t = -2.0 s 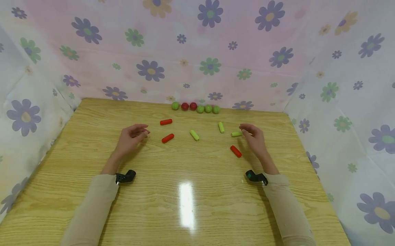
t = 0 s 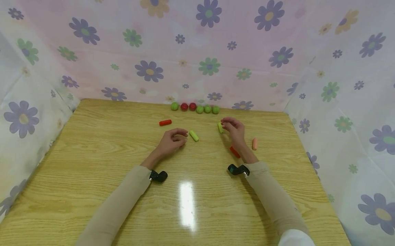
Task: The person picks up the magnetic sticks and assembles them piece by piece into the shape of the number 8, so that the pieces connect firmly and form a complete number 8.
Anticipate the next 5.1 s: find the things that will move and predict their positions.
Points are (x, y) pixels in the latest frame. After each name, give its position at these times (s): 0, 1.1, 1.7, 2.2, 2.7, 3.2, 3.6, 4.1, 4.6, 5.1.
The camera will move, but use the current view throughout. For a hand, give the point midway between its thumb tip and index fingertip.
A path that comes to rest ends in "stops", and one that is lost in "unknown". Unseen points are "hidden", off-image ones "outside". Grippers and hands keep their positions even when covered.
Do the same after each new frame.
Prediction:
green magnetic ball: (215, 110) (215, 110) (215, 110) (215, 110) (216, 109) (216, 109) (218, 110) (219, 109) (215, 111) (209, 121)
right hand: (227, 120) (227, 111) (225, 109) (221, 108) (219, 108) (220, 108) (222, 108) (223, 106) (218, 110) (213, 120)

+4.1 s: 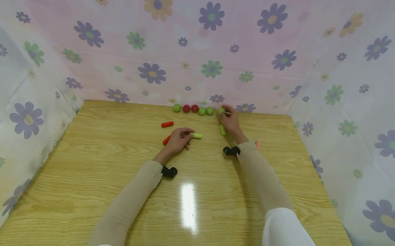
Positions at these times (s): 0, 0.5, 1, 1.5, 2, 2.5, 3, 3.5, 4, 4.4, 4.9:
green magnetic ball: (221, 111) (217, 114) (211, 123) (209, 127) (209, 129) (208, 130) (207, 132) stops
right hand: (225, 108) (221, 112) (215, 122) (213, 126) (212, 128) (211, 130) (210, 131) stops

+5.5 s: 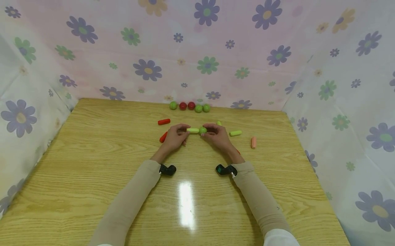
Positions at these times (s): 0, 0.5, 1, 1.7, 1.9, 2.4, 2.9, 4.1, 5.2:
green magnetic ball: (173, 105) (173, 105) (173, 105) (173, 105) (173, 105) (173, 105) (174, 105) (171, 104) (162, 113)
left hand: (194, 130) (190, 131) (184, 125) (173, 107) (172, 105) (172, 104) (174, 102) (174, 103) (163, 112)

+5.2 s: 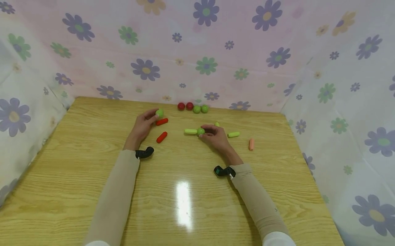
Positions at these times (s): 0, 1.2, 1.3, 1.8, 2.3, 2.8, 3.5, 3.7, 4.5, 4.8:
green magnetic ball: (160, 113) (162, 121) (162, 121) (165, 122) (181, 127) (182, 131) stops
left hand: (161, 112) (163, 120) (164, 121) (168, 121) (183, 127) (184, 131) stops

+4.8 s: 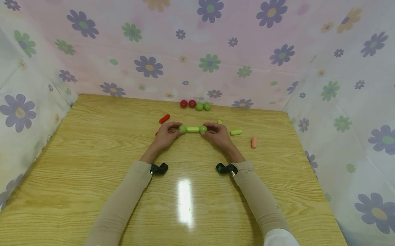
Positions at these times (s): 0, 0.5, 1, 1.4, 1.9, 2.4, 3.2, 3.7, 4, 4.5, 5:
left hand: (185, 129) (186, 128) (185, 128) (185, 127) (184, 126) (178, 125) (161, 123) (163, 126) (164, 129) (164, 130) (162, 125)

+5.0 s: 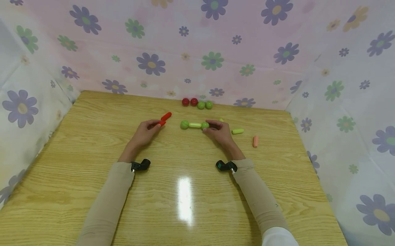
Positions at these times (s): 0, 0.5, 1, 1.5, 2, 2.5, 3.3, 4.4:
red magnetic stick: (161, 124) (162, 126) (171, 129) (179, 130) (183, 130) stops
left hand: (164, 123) (165, 122) (173, 126) (182, 129) (186, 128) (187, 128) (186, 127) (183, 130)

